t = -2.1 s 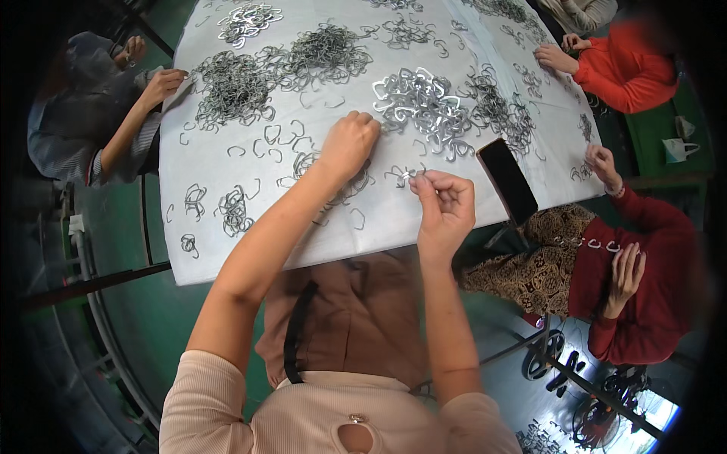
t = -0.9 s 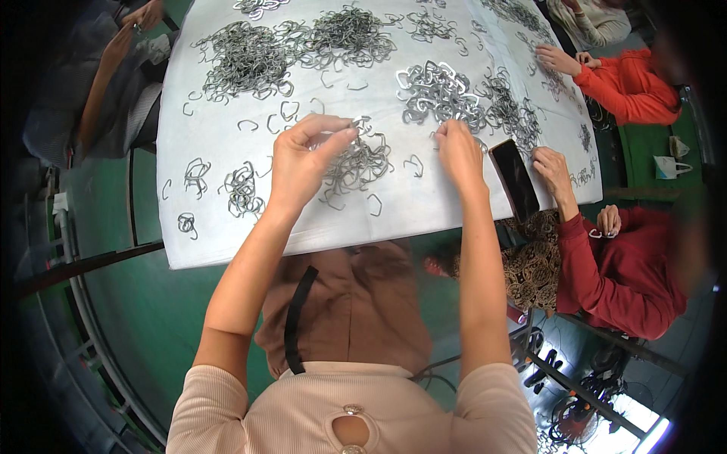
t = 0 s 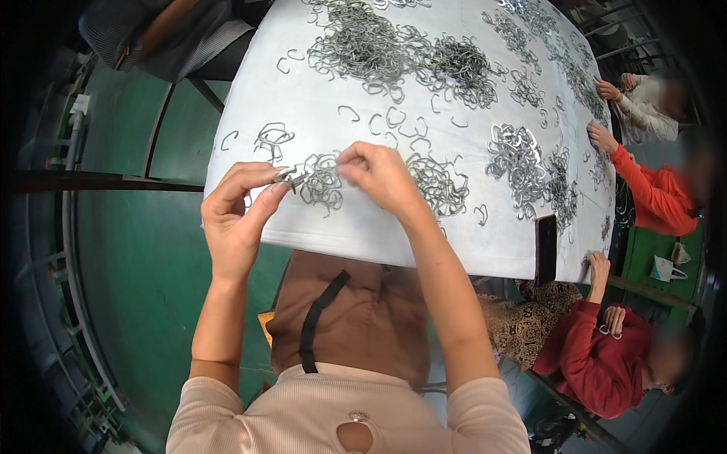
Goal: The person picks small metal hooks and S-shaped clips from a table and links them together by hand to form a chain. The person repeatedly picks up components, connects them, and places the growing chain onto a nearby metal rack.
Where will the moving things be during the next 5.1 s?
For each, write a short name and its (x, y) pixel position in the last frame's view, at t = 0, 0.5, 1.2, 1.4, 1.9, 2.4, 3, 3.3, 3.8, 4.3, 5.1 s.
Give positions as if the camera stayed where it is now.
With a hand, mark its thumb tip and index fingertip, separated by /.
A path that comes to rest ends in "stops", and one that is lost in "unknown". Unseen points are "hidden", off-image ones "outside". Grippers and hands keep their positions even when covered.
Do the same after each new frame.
chain of linked metal hooks and clips: (290, 178) (275, 178) (329, 168) (389, 174) (492, 212) (534, 226) (498, 165) (462, 132) (315, 67) (324, 89) (513, 210)
thin gray metal hook: hidden hidden (414, 114) (435, 143) (515, 212) hidden hidden hidden hidden hidden hidden
shiny silver clip: hidden hidden hidden hidden hidden (492, 147) (499, 149) (461, 115) (309, 44) (318, 76) hidden
left hand: (282, 190)/(281, 174) (263, 187)/(264, 177) (319, 183)/(321, 173) (374, 184)/(376, 173) (469, 195)/(478, 188) (483, 170)/(491, 162) (493, 158)/(491, 150) (457, 126)/(456, 116) (306, 61)/(304, 50) (312, 97)/(310, 82) (477, 187)/(482, 176)
right hand: (351, 166)/(349, 160) (431, 98)/(419, 94) (417, 115)/(422, 110) (437, 146)/(440, 142) (513, 222)/(523, 220) (541, 235)/(551, 239) (503, 178)/(509, 178) (482, 143)/(485, 143) (431, 114)/(413, 101) (404, 99)/(410, 95) (534, 216)/(546, 218)

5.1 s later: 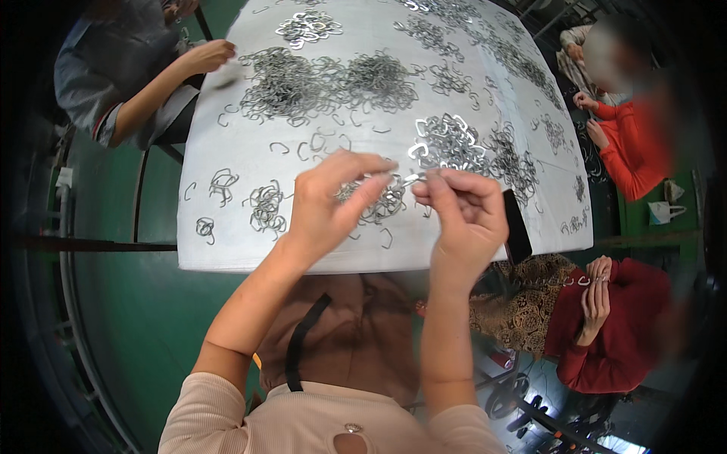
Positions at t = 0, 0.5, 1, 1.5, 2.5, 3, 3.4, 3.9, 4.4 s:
chain of linked metal hooks and clips: (407, 182) (511, 255) (463, 315) (401, 310) (376, 290) (381, 293) (373, 280) (385, 285) (399, 288)
shiny silver clip: hidden (411, 138) (399, 152) (384, 242) (382, 292) hidden hidden hidden hidden
thin gray metal hook: hidden hidden hidden hidden hidden (336, 149) (402, 234) (404, 282) (411, 292)
left hand: (378, 176)/(380, 164) (412, 150)/(410, 140) (400, 151)/(396, 149) (376, 248)/(377, 229) (375, 296)/(375, 289) (377, 299)/(376, 291) (375, 288)/(373, 280) (379, 289)/(380, 282) (416, 162)/(419, 158)
right hand: (432, 180)/(448, 178) (534, 263)/(547, 269) (473, 321)/(487, 322) (411, 314)/(418, 316) (401, 206)/(404, 200) (340, 153)/(342, 148) (403, 237)/(408, 233) (403, 290)/(416, 291) (409, 300)/(421, 304)

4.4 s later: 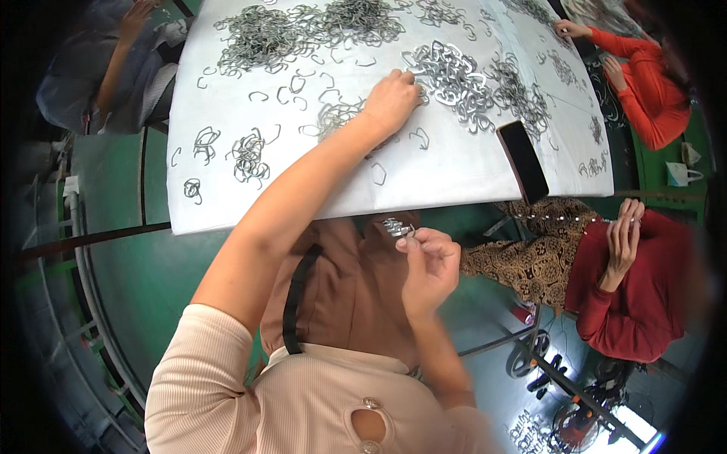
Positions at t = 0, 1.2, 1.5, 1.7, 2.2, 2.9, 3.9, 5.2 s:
chain of linked metal hooks and clips: (396, 228) (366, 223) (368, 226) (367, 228) (373, 225) (396, 229) (382, 224) (373, 229)
thin gray metal hook: hidden (296, 83) (296, 83) (300, 87) (383, 199) (408, 224) (402, 221) hidden
left hand: (413, 96)/(417, 92) (360, 230)/(363, 219) (360, 234)/(365, 222) (360, 236)/(365, 224) (365, 231)/(367, 222) (383, 237)/(387, 225) (387, 131)/(387, 121) (363, 234)/(370, 225)
right hand: (409, 241)/(423, 246) (399, 175)/(404, 164) (313, 92)/(315, 87) (311, 90)/(314, 85) (397, 205)/(416, 186) (410, 236)/(430, 234) (403, 233)/(419, 232) (266, 117)/(259, 100)

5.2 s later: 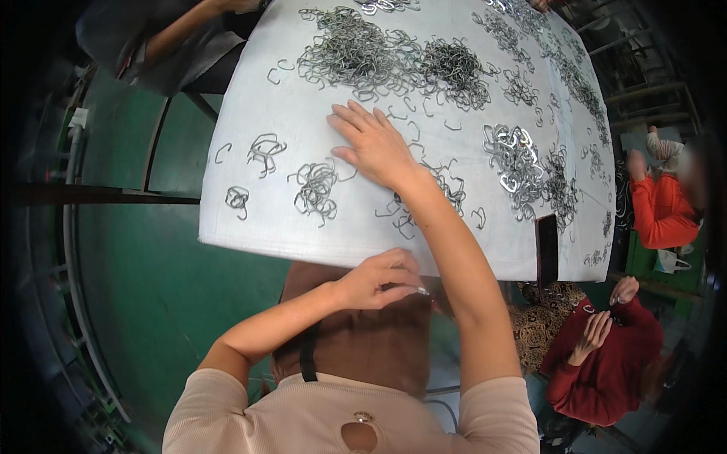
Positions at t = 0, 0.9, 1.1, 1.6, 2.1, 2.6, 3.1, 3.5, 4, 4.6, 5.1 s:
chain of linked metal hooks and clips: (420, 291) (421, 295) (420, 293) (422, 289) (416, 281) (420, 279) (431, 291) (438, 288) (435, 287) (435, 283) (419, 281)
thin gray metal hook: hidden hidden hidden hidden (384, 102) (448, 278) (442, 294) hidden hidden hidden hidden
shiny silver clip: hidden hidden hidden hidden hidden hidden hidden hidden (461, 204) (441, 283) (428, 284)
left hand: (409, 292)/(418, 287) (411, 299)/(422, 292) (410, 298)/(421, 291) (411, 290)/(419, 286) (407, 284)/(416, 278) (412, 280)/(419, 275) (414, 279)/(428, 271) (497, 181)/(500, 174) (459, 210)/(459, 201) (431, 286)/(433, 280) (418, 285)/(418, 278)
right hand: (338, 144)/(335, 122) (434, 122)/(409, 112) (413, 105)/(403, 98) (372, 98)/(374, 91) (383, 110)/(390, 104) (447, 285)/(460, 278) (438, 302)/(449, 306) (438, 302)/(448, 308) (435, 295)/(446, 300) (427, 290)/(436, 293) (468, 218)/(469, 214)

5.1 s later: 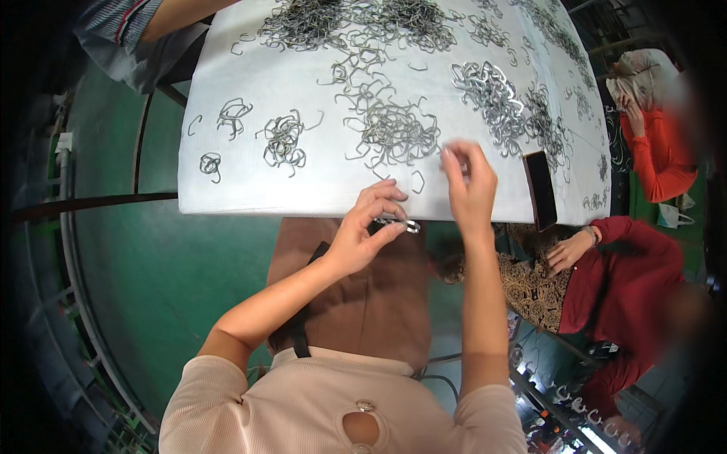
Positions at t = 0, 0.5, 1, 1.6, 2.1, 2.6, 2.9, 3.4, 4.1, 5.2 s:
chain of linked metal hooks and clips: (402, 225) (405, 230) (404, 228) (403, 226) (399, 221) (417, 229) (422, 231) (416, 228) (405, 226) (403, 227)
thin gray metal hook: hidden hidden (384, 77) (391, 89) (422, 225) hidden hidden hidden hidden hidden
shiny silver clip: hidden hidden hidden hidden hidden hidden hidden (447, 146) (416, 202) hidden
left hand: (401, 230)/(401, 222) (398, 235)/(399, 228) (396, 234)/(398, 227) (400, 231)/(398, 224) (398, 222)/(397, 214) (404, 183)/(409, 168) (483, 121)/(484, 113) (456, 144)/(451, 137) (403, 205)/(403, 184) (394, 232)/(402, 223)
right hand: (446, 154)/(447, 151) (397, 72)/(396, 65) (391, 79)/(387, 74) (394, 91)/(394, 87) (425, 233)/(427, 231) (427, 241)/(430, 238) (422, 245)/(427, 242) (419, 239)/(424, 234) (412, 231)/(416, 228) (370, 74)/(365, 69)

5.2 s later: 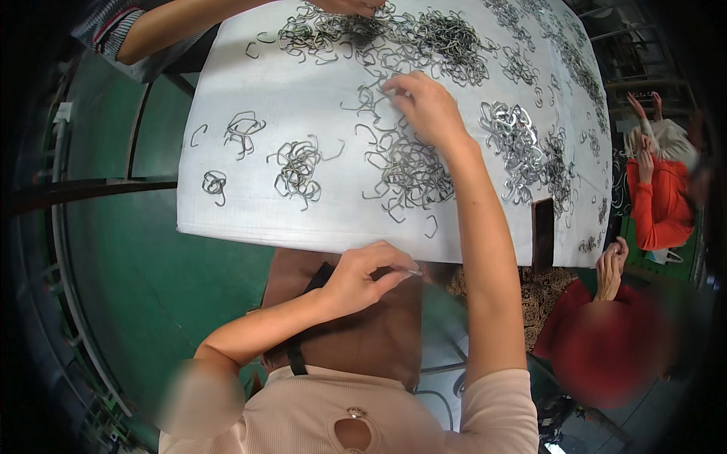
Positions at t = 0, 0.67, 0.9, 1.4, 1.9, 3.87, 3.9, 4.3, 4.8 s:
chain of linked metal hooks and clips: (412, 272) (411, 272) (411, 274) (420, 269) (429, 281) (438, 275) (437, 275) (425, 277) (421, 284)
thin gray metal hook: hidden hidden (362, 93) (462, 236) (447, 284) hidden hidden hidden hidden
left hand: (403, 275)/(411, 269) (404, 275)/(412, 269) (403, 278)/(411, 270) (411, 270)/(418, 263) (421, 279)/(426, 272) (436, 270)/(435, 261) (433, 276)/(432, 268) (422, 282)/(425, 272) (411, 287)/(416, 278)
right hand: (396, 99)/(390, 93) (371, 84)/(370, 80) (368, 90)/(375, 89) (462, 242)/(468, 234) (443, 294)/(457, 298) (431, 285)/(442, 289) (431, 285)/(441, 289) (478, 240)/(483, 233) (382, 75)/(388, 72)

